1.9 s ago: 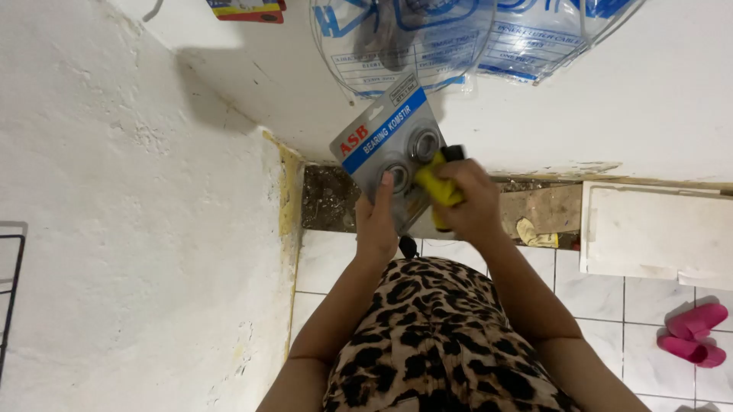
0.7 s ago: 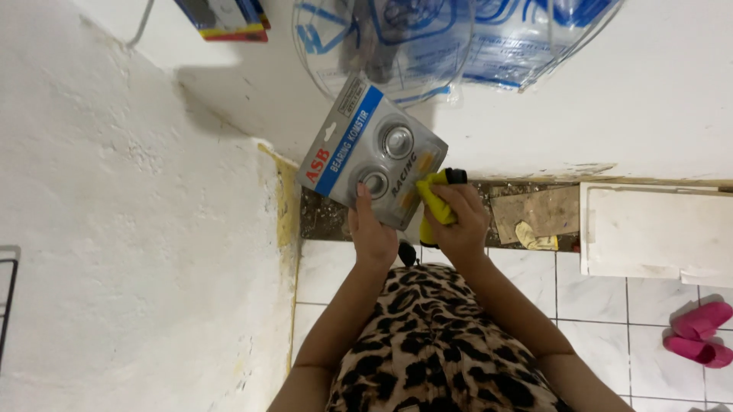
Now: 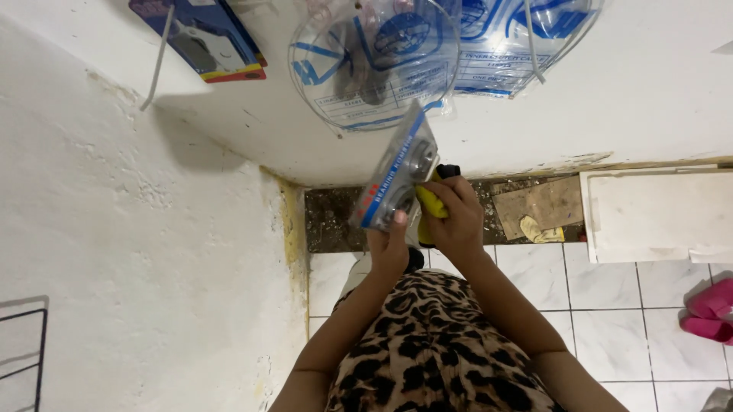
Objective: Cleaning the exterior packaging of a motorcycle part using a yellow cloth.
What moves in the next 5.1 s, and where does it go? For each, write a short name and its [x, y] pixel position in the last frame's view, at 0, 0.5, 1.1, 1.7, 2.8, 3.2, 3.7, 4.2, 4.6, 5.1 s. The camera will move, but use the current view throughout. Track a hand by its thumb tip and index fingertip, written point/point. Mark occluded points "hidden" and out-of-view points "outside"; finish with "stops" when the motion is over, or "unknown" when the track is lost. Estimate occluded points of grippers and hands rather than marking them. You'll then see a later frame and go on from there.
ASB bearing blister pack: [396, 174] [357, 144] [383, 169] [408, 169] [375, 161] [380, 161] [382, 155] [377, 156] [372, 150] [371, 149]
yellow and black cloth: [431, 203] [432, 197] [427, 203] [425, 206] [425, 211] [427, 207] [428, 204] [453, 185] [421, 211] [420, 208]
left hand: [407, 217]/[393, 197] [357, 171]/[369, 177] [386, 209]/[378, 187] [402, 214]/[404, 209] [370, 194]/[380, 194] [381, 193]/[379, 187] [388, 162]/[390, 171] [347, 176]/[368, 168] [337, 171]/[364, 159] [334, 167]/[362, 157]
right hand: [424, 194]/[423, 184] [435, 193]/[434, 187] [424, 193]/[427, 188] [423, 193]/[419, 188] [423, 202]/[422, 194] [425, 196]/[423, 189] [424, 194]/[423, 188] [431, 191]/[453, 179] [415, 220]/[416, 207] [408, 215]/[413, 211]

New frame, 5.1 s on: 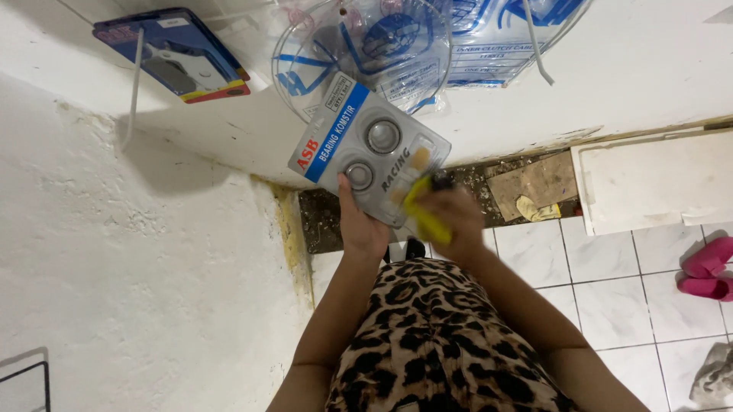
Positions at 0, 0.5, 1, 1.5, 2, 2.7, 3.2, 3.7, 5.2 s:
ASB bearing blister pack: [370, 152] [369, 153] [370, 156] [369, 155] [389, 161] [385, 165] [391, 163] [401, 157] [433, 170]
yellow and black cloth: [426, 208] [423, 213] [452, 186] [456, 187] [445, 188] [443, 186] [423, 214] [437, 204] [449, 211]
left hand: [335, 176]/[361, 160] [334, 176]/[363, 158] [335, 176]/[360, 162] [347, 168]/[358, 164] [377, 189]/[375, 182] [377, 190]/[372, 178] [386, 173]/[371, 180] [388, 190]/[389, 176] [426, 212]/[418, 191]
right hand: [415, 217]/[420, 211] [418, 222]/[416, 210] [441, 187]/[442, 173] [449, 181]/[453, 171] [436, 188]/[439, 173] [436, 177]/[436, 164] [413, 219]/[412, 197] [432, 196]/[431, 184] [444, 184]/[451, 185]

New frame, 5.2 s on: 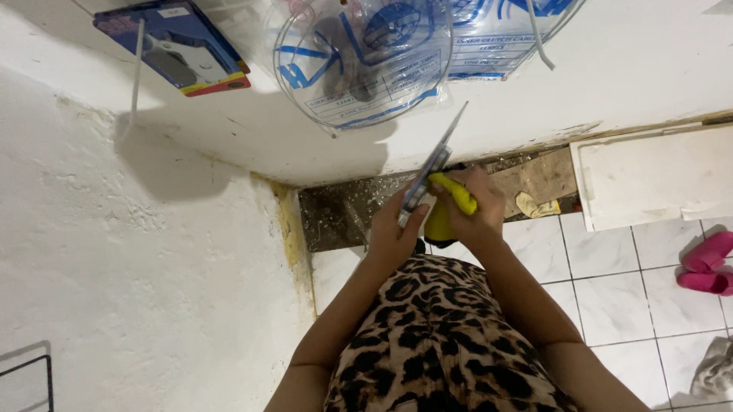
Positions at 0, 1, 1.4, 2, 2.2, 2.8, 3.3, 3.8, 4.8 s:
ASB bearing blister pack: [432, 164] [425, 166] [418, 168] [431, 172] [433, 177] [393, 168] [395, 164] [397, 159] [388, 162]
yellow and black cloth: [448, 205] [445, 208] [445, 208] [446, 201] [450, 195] [461, 204] [454, 189] [438, 193] [431, 200]
left hand: [425, 206]/[417, 185] [424, 203]/[424, 201] [413, 200]/[416, 218] [428, 209]/[420, 179] [427, 214]/[423, 195] [383, 193]/[399, 198] [385, 194]/[392, 183] [387, 187]/[391, 179] [365, 192]/[373, 174]
right hand: [442, 178]/[450, 178] [436, 183]/[440, 185] [436, 186]/[441, 187] [438, 175]/[442, 173] [445, 172]/[448, 168] [462, 172]/[463, 182] [443, 192]/[443, 178] [431, 194]/[430, 183] [421, 206]/[424, 191]

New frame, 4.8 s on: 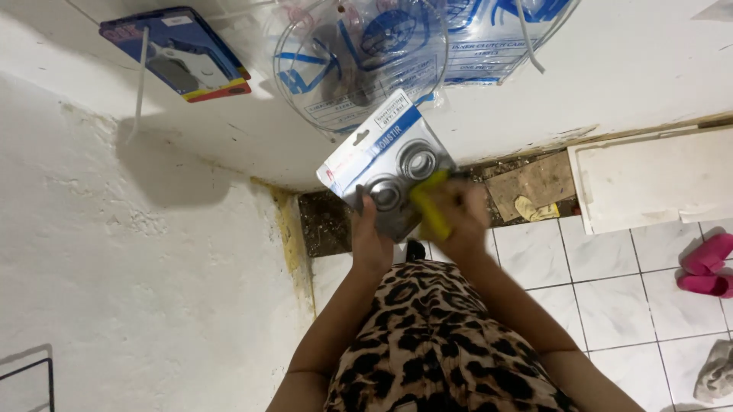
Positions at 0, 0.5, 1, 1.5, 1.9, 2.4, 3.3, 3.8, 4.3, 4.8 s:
ASB bearing blister pack: [387, 166] [388, 177] [399, 188] [403, 191] [418, 202] [419, 214] [422, 219] [418, 218] stops
yellow and black cloth: [431, 204] [500, 175] [470, 195] [469, 188] [450, 197] [452, 208] [450, 209] [454, 199] [447, 193] [444, 195]
left hand: [365, 195]/[372, 178] [386, 199]/[377, 191] [390, 207]/[385, 208] [398, 211]/[393, 212] [418, 218]/[409, 225] [416, 223]/[407, 235] [420, 222]/[398, 242] [415, 229]/[403, 241] [415, 225]/[389, 247] [411, 231]/[388, 251]
right hand: [421, 210]/[423, 195] [500, 170]/[523, 148] [457, 200]/[469, 184] [468, 189]/[463, 179] [452, 202]/[441, 196] [446, 212]/[439, 211] [440, 213]/[438, 215] [452, 199]/[448, 197] [448, 191]/[445, 189] [446, 193]/[439, 190]

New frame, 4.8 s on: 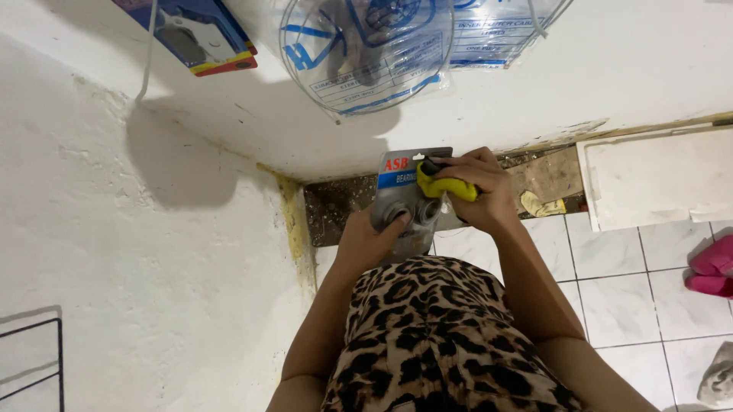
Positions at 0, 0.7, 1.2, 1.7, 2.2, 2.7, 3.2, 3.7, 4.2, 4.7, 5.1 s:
ASB bearing blister pack: [410, 204] [421, 187] [416, 201] [413, 203] [420, 186] [413, 189] [407, 183] [401, 180] [401, 181] [392, 160] [385, 150]
yellow and black cloth: [442, 182] [406, 213] [433, 166] [422, 175] [411, 199] [446, 177] [472, 172] [470, 171] [467, 172] [441, 189] [418, 216]
left hand: [407, 216]/[384, 236] [406, 224]/[394, 235] [419, 226]/[401, 228] [418, 223]/[401, 228] [404, 211]/[390, 229] [411, 206]/[397, 220] [404, 200]/[398, 212] [392, 192]/[384, 197] [393, 188]/[384, 188] [394, 192]/[393, 185] [386, 189]/[392, 179]
right hand: [444, 181]/[437, 177] [398, 217]/[398, 217] [434, 161]/[425, 150] [419, 175]/[411, 163] [411, 216]/[405, 198] [437, 183]/[439, 175] [469, 168]/[466, 160] [468, 168]/[463, 156] [465, 166]/[458, 161] [439, 186]/[438, 175] [419, 212]/[416, 201]

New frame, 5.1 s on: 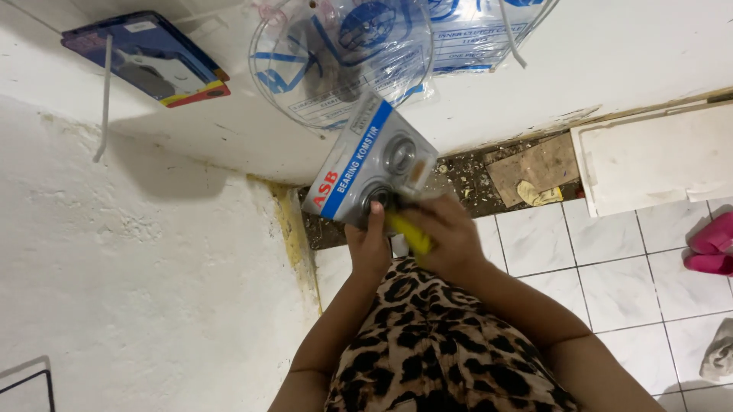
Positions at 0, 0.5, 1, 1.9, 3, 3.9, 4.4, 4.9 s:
ASB bearing blister pack: [371, 164] [368, 162] [384, 174] [375, 167] [347, 153] [355, 172] [362, 188] [360, 172]
yellow and black cloth: [408, 229] [407, 213] [451, 166] [425, 180] [402, 233] [421, 232] [424, 238] [432, 235]
left hand: [374, 203]/[380, 192] [369, 204]/[377, 189] [383, 208]/[390, 197] [380, 196]/[374, 182] [315, 189]/[348, 162] [357, 219]/[353, 191] [368, 226]/[363, 206] [374, 203]/[358, 181]
right hand: [409, 225]/[405, 214] [403, 217]/[405, 202] [450, 159]/[456, 148] [424, 179]/[427, 174] [401, 242]/[397, 231] [413, 219]/[399, 196] [416, 224]/[403, 199] [423, 223]/[420, 211]

